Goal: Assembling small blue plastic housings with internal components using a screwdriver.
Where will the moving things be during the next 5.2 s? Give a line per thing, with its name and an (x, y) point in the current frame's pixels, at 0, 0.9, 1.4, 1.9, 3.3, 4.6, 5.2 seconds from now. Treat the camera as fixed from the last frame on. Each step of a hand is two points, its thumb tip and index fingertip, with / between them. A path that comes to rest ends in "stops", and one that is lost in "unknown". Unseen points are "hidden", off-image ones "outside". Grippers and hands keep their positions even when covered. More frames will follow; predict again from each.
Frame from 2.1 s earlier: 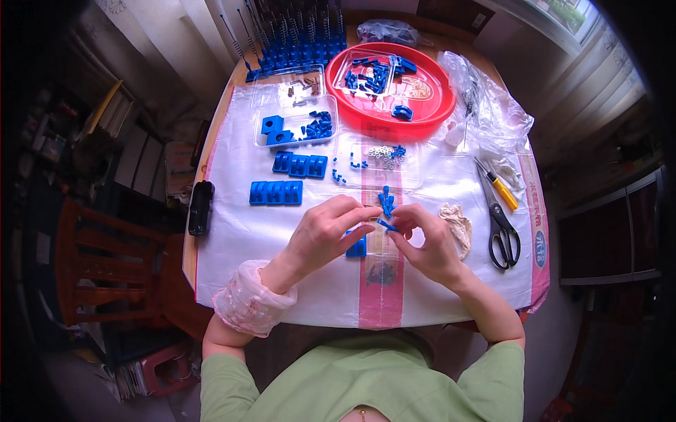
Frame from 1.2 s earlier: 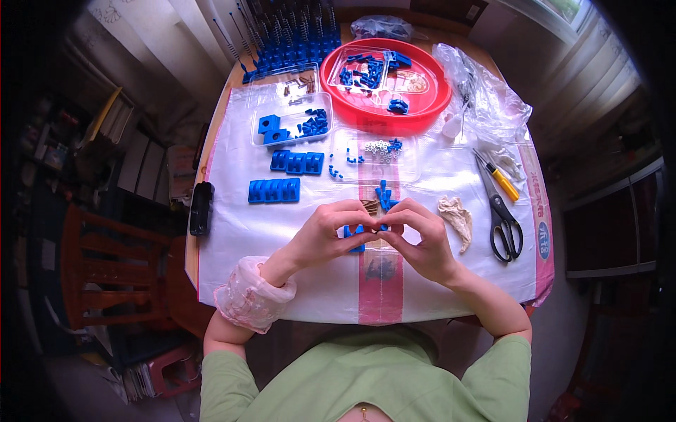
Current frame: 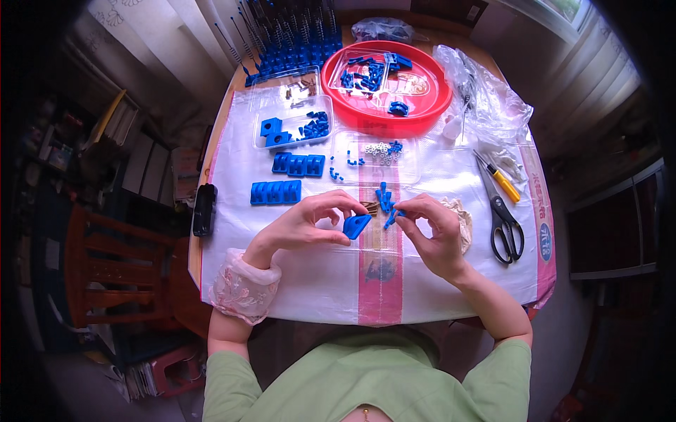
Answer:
blue plastic housing block: (356, 226) (362, 243) (362, 244) (363, 247) (363, 250) (363, 239) (362, 238)
small blue plastic lever: (399, 213) (368, 237) (368, 239) (367, 236) (361, 235) stops
left hand: (351, 248)/(366, 212) (362, 256)/(363, 229) (362, 257)/(363, 229) (364, 248)/(362, 229) (361, 246)/(364, 236) (361, 242)/(364, 233) (361, 241)/(364, 228)
right hand: (397, 220)/(396, 205) (370, 244)/(363, 231) (371, 245)/(367, 234) (371, 245)/(366, 233) (372, 247)/(363, 231) (400, 211)/(399, 206) (382, 207)/(384, 202)

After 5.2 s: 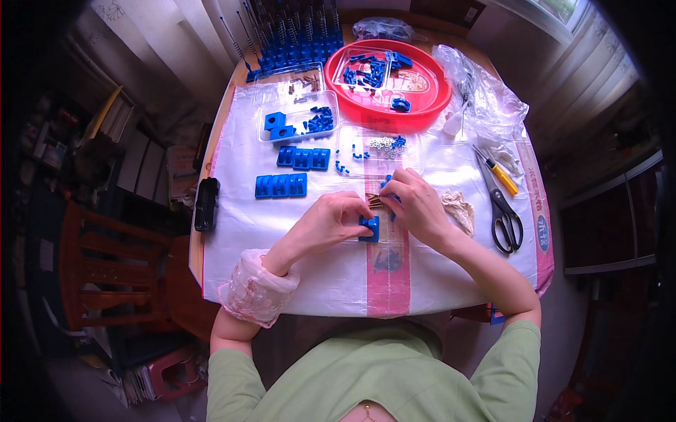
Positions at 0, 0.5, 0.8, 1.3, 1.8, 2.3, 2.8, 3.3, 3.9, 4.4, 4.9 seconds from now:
brass screw: hidden (387, 213) (383, 226) (377, 231) stops
right hand: (386, 200)/(388, 195) (398, 215)/(400, 211) (393, 229)/(396, 223) (387, 238)/(390, 231) (387, 237)/(390, 231) (387, 238)/(390, 231) (384, 241)/(389, 234) stops

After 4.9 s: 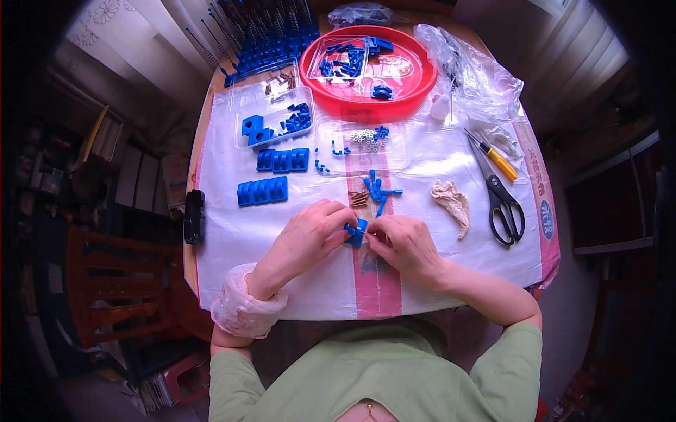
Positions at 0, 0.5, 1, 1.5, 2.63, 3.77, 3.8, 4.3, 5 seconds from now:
small blue plastic lever: (352, 229) (353, 227) (351, 227) (352, 228) (352, 227) (352, 227) (352, 227) (352, 226) (357, 212)
left hand: (344, 235)/(349, 223) (344, 235)/(351, 222) (343, 236)/(351, 222) (344, 235)/(352, 222) (344, 234)/(358, 217) (346, 235)/(355, 219) (347, 235)/(355, 219) (344, 232)/(355, 218) (353, 218)/(360, 209)

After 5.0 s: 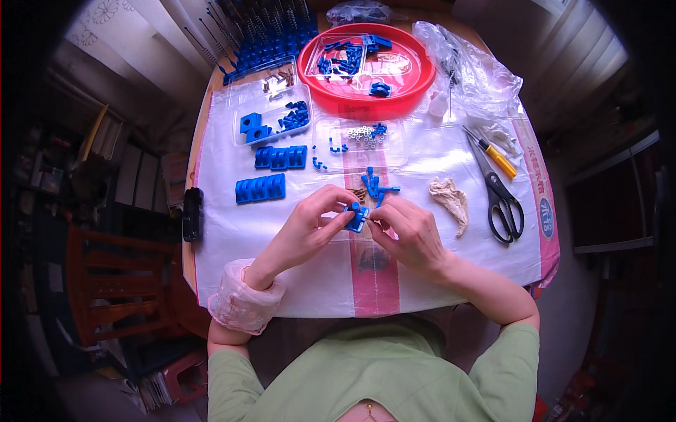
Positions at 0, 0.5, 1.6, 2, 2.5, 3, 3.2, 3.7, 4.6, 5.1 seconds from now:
blue plastic housing block: (357, 218) (357, 221) (359, 222) (364, 230) (366, 232) (366, 229) (368, 223) (369, 223) (370, 222) (374, 216)
small blue plastic lever: (355, 209) (355, 210) (354, 216) (363, 223) (366, 224) (367, 221) (373, 221) (375, 222) (377, 220) (380, 216)
left hand: (351, 215)/(358, 206) (352, 216)/(359, 209) (353, 221)/(358, 214) (357, 229)/(362, 221) (358, 233)/(365, 227) (354, 228)/(368, 214) (345, 210)/(358, 202) (333, 165)/(333, 163) (357, 142)/(354, 140) (367, 196)/(366, 188)
right hand: (373, 223)/(377, 219) (372, 226)/(377, 222) (368, 231)/(372, 224) (369, 235)/(378, 218) (367, 240)/(365, 212) (370, 238)/(366, 215) (371, 234)/(369, 210) (371, 236)/(370, 210) (373, 235)/(374, 210) (375, 229)/(377, 206)

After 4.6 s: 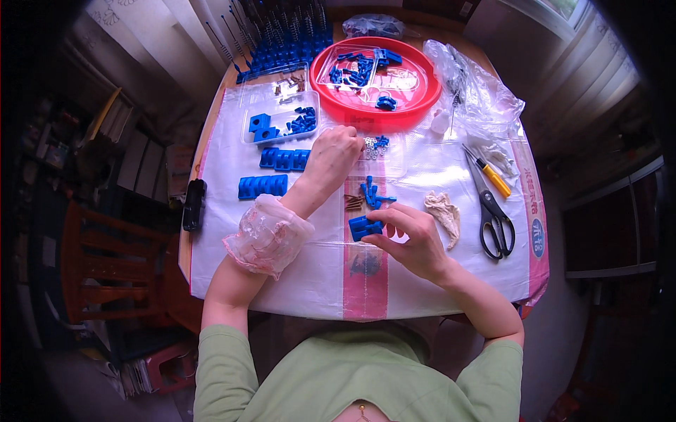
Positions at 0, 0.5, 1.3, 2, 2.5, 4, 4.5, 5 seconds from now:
blue plastic housing block: (364, 228) (368, 223) (368, 224) (369, 223) (367, 221) (345, 186) (338, 180) (333, 175)
small blue plastic lever: (372, 227) (375, 223) (372, 224) (375, 221) (374, 220) (350, 177) (344, 172) (338, 165)
yellow-handled screwdriver: (490, 173) (490, 173) (490, 173) (490, 173) (490, 173) (490, 173) (495, 163) (413, 197)
left hand: (359, 151)/(356, 149) (364, 203)/(364, 196) (360, 233)/(366, 215) (365, 238)/(365, 216) (363, 234)/(362, 216) (338, 193)/(339, 184) (335, 189)/(331, 179) (332, 184)/(325, 173)
right hand: (366, 240)/(369, 217) (368, 235)/(373, 213) (371, 236)/(372, 214) (373, 236)/(371, 212) (372, 231)/(374, 205) (499, 184)/(502, 176) (497, 166)/(496, 159) (416, 210)/(420, 192)

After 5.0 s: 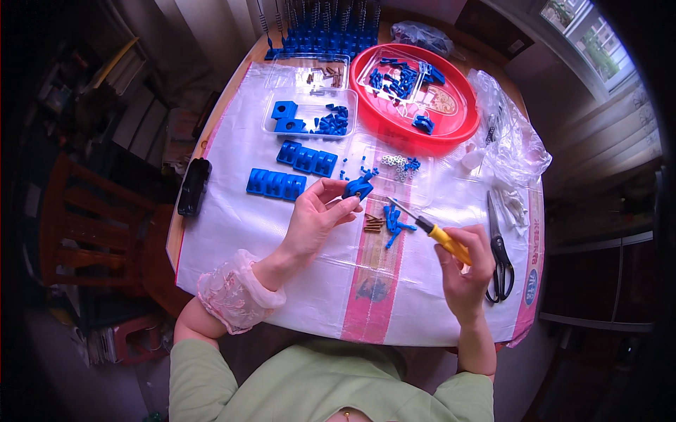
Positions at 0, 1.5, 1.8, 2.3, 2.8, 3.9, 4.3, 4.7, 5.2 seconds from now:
yellow-handled screwdriver: (435, 232) (403, 244) (405, 243) (400, 238) stops
right hand: (437, 246)/(447, 232) (399, 259)/(417, 246) (404, 253)/(416, 252) (400, 255)/(415, 243) (406, 251)/(412, 242) (408, 252)/(412, 238) (402, 256)/(419, 244) (405, 252)/(413, 246) (402, 255)/(416, 239)

